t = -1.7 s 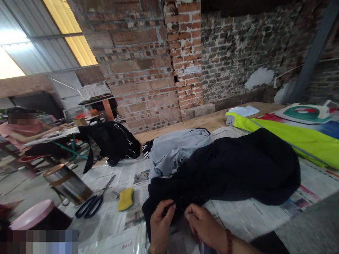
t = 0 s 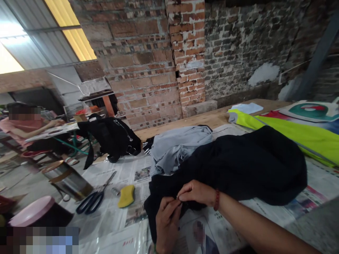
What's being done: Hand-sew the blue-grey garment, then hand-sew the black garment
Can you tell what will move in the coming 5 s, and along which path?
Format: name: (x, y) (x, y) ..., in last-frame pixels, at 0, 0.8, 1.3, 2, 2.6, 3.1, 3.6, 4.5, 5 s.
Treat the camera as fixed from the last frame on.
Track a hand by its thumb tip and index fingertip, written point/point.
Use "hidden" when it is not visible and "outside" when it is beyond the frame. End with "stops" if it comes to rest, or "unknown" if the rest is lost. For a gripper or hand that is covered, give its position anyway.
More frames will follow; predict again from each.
sewing needle with thread: (178, 198) (177, 169) (173, 148) (177, 137) (190, 195) (208, 195) (209, 196) (189, 204) (193, 209)
left hand: (179, 206)/(183, 203) (179, 202)/(179, 202) (179, 202)/(179, 201) (180, 203)/(180, 201) (185, 204)/(186, 203) (159, 227)/(172, 214) (180, 209)/(184, 198) (188, 220)/(192, 221) (189, 218)/(193, 220)
right hand: (180, 200)/(177, 200) (176, 164)/(178, 167) (174, 145)/(175, 143) (178, 135)/(180, 133) (196, 208)/(191, 202) (212, 199)/(209, 202) (213, 200)/(210, 203) (194, 201)/(187, 202) (200, 205)/(195, 210)

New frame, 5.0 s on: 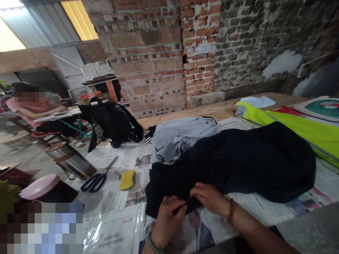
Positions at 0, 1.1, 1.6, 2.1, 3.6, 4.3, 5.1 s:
sewing needle with thread: (189, 198) (189, 201) (188, 197) (183, 200) (190, 141) (181, 207) (177, 202)
left hand: (184, 206)/(189, 208) (187, 205)/(191, 208) (186, 203)/(188, 210) (184, 201)/(184, 209) (180, 198)/(181, 198) (171, 197)/(171, 198) (171, 200)/(172, 201)
right hand: (196, 195)/(190, 199) (197, 199)/(188, 204) (200, 192)/(190, 189) (186, 207)/(184, 202) (195, 137)/(196, 137) (185, 207)/(183, 211) (180, 205)/(178, 212)

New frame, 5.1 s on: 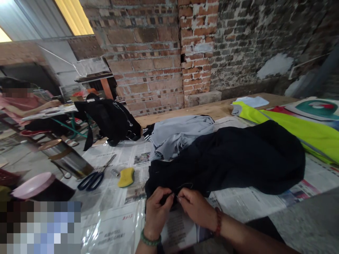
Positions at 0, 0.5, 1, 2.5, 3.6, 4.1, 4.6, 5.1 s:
black garment: (228, 159) (228, 160) (228, 158) (229, 160) (230, 159) (230, 159) (232, 154) (235, 155)
sewing needle with thread: (177, 196) (178, 192) (176, 183) (179, 182) (193, 138) (189, 172) (208, 164) (207, 168)
left hand: (172, 194)/(172, 196) (175, 197)/(179, 196) (174, 195)/(178, 193) (177, 192)/(175, 184) (175, 193)/(173, 183) (176, 197)/(178, 185) (169, 204)/(177, 200) (187, 217)/(193, 209)
right hand: (180, 199)/(179, 206) (182, 194)/(179, 193) (190, 169)/(186, 172) (179, 178)/(181, 180) (195, 135)/(196, 136) (191, 174)/(189, 176) (210, 166)/(209, 168) (211, 169)/(207, 170)

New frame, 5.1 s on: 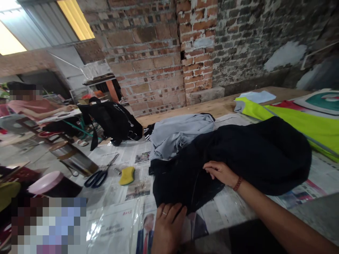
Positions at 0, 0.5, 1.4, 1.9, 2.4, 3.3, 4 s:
black garment: (231, 155) (228, 156) (227, 157) (223, 156) (220, 154) (220, 157) (223, 152)
sewing needle with thread: (203, 168) (191, 208) (183, 206) (183, 176) (173, 183) (170, 168) (185, 129)
left hand: (180, 216)/(187, 208) (182, 219)/(189, 216) (182, 218)/(188, 216) (173, 181)/(173, 183) (173, 183)/(174, 187) (173, 181)/(172, 186) (169, 182)/(168, 180)
right hand: (207, 169)/(203, 170) (199, 202)/(191, 206) (187, 206)/(176, 203) (190, 181)/(183, 176) (176, 186)/(172, 186) (177, 157)/(176, 161) (186, 129)/(188, 129)

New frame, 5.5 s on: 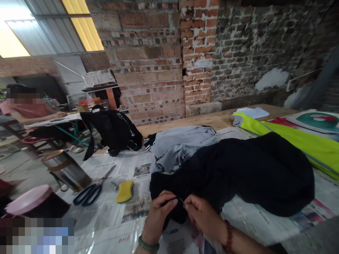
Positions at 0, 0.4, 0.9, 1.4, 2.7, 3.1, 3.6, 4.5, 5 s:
sewing needle with thread: (182, 201) (181, 197) (186, 197) (185, 195) (188, 169) (190, 150) (185, 171) (181, 192) (183, 196)
left hand: (178, 201)/(177, 200) (184, 204)/(185, 206) (181, 201)/(182, 199) (181, 201)/(183, 201) (180, 199)/(180, 196) (177, 199)/(177, 198) (177, 200)/(177, 199) (180, 201)/(180, 201) (184, 202)/(185, 203)
right hand: (186, 205)/(185, 212) (185, 201)/(185, 206) (197, 190)/(194, 191) (187, 196)/(183, 195) (191, 162)/(192, 165) (193, 150)/(193, 148) (187, 171)/(185, 172) (186, 190)/(181, 196) (182, 191)/(179, 186)

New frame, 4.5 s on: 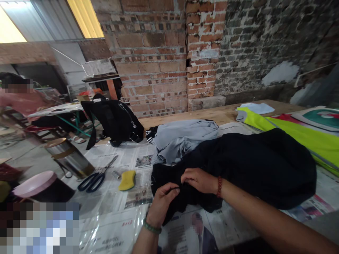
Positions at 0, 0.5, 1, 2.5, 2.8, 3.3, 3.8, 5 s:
sewing needle with thread: (181, 183) (183, 186) (177, 185) (182, 148) (184, 140) (199, 131) (182, 187) (179, 180)
left hand: (181, 190)/(181, 191) (184, 191)/(185, 192) (178, 187)/(178, 188) (180, 189)/(179, 189) (179, 189)/(177, 188) (173, 190)/(172, 182) (172, 186)/(170, 183) (177, 187)/(177, 185)
right hand: (186, 180)/(181, 186) (182, 182)/(179, 177) (182, 193)/(178, 185) (180, 149)/(183, 152) (185, 140)/(186, 140) (199, 130)/(201, 130) (186, 188)/(183, 192) (185, 189)/(180, 189)

